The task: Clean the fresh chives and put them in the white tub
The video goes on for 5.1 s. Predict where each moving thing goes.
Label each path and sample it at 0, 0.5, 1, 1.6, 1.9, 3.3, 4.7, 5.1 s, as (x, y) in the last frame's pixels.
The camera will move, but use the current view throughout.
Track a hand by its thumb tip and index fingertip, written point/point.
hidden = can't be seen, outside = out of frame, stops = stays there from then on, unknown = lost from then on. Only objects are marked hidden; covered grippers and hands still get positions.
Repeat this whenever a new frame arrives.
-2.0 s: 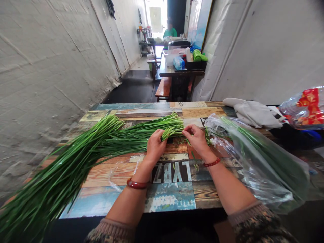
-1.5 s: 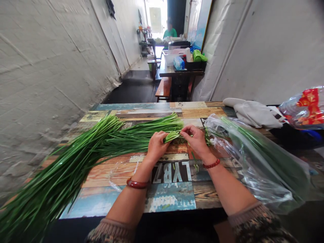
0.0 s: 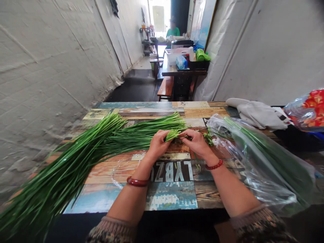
left hand: (173, 137)/(174, 138) (173, 138)/(173, 141) (170, 133)/(171, 133) (169, 132)/(169, 133) (169, 132)/(169, 136) stops
right hand: (182, 138)/(178, 137) (186, 130)/(183, 130) (182, 136)/(175, 128) (188, 131)/(184, 127) (186, 132)/(184, 132) (185, 133)/(182, 132) (192, 126)/(190, 132) (187, 132)/(186, 134)

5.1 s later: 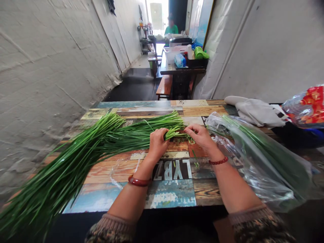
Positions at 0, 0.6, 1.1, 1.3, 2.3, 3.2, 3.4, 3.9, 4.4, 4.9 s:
right hand: (186, 130)/(185, 132) (190, 128)/(189, 127) (182, 137)/(182, 137) (183, 135)/(182, 136) (179, 136)/(178, 136) (180, 134)/(179, 135) (187, 127)/(187, 130) (182, 133)/(182, 135) (185, 129)/(182, 130) (183, 133)/(180, 133)

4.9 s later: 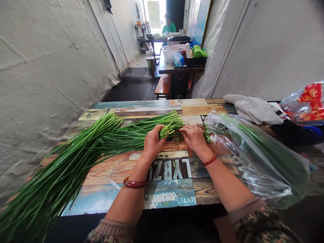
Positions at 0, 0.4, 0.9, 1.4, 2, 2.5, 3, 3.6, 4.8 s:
left hand: (166, 133)/(166, 131) (167, 135)/(167, 138) stops
right hand: (182, 133)/(179, 132) (182, 134)/(180, 134) (180, 131)/(178, 133) (179, 137)/(177, 127) (177, 137)/(177, 126) (189, 133)/(185, 131) (181, 133)/(178, 132) (175, 134)/(174, 135) (195, 122)/(194, 122)

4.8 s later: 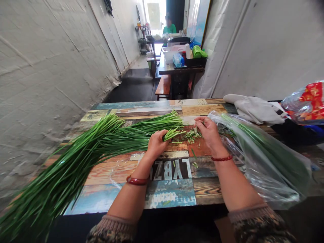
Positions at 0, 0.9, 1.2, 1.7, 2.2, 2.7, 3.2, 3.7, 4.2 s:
right hand: (195, 122)/(194, 123) (184, 131)/(183, 131) (192, 126)/(191, 131) (182, 133)/(181, 134) (182, 135)/(181, 136) (179, 134)/(178, 137) (180, 143)/(180, 145) (180, 136)/(178, 139) (186, 127)/(184, 131)

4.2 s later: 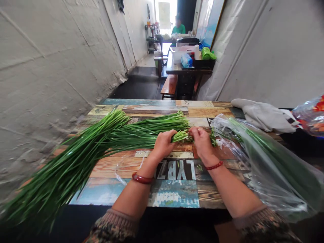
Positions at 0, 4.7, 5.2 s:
bunch of green chives: (146, 140) hidden (192, 127)
left hand: (177, 140)/(178, 138) (142, 153)/(144, 153) (185, 146)/(178, 120)

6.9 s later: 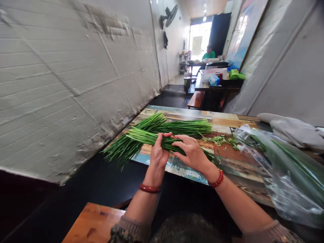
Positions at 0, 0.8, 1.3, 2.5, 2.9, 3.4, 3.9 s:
bunch of green chives: (167, 143) (149, 109) (137, 126) hidden hidden hidden hidden
left hand: (161, 133)/(164, 135) (159, 104)/(157, 105) (156, 122)/(149, 115) (196, 133)/(200, 129) (196, 130)/(198, 129) (195, 128)/(198, 127) (199, 125)/(200, 123)
right hand: (177, 151)/(174, 144) (202, 143)/(201, 145) (201, 144)/(201, 146) (213, 127)/(212, 124) (214, 130)/(214, 126) (212, 132)/(212, 132) (213, 125)/(213, 127)

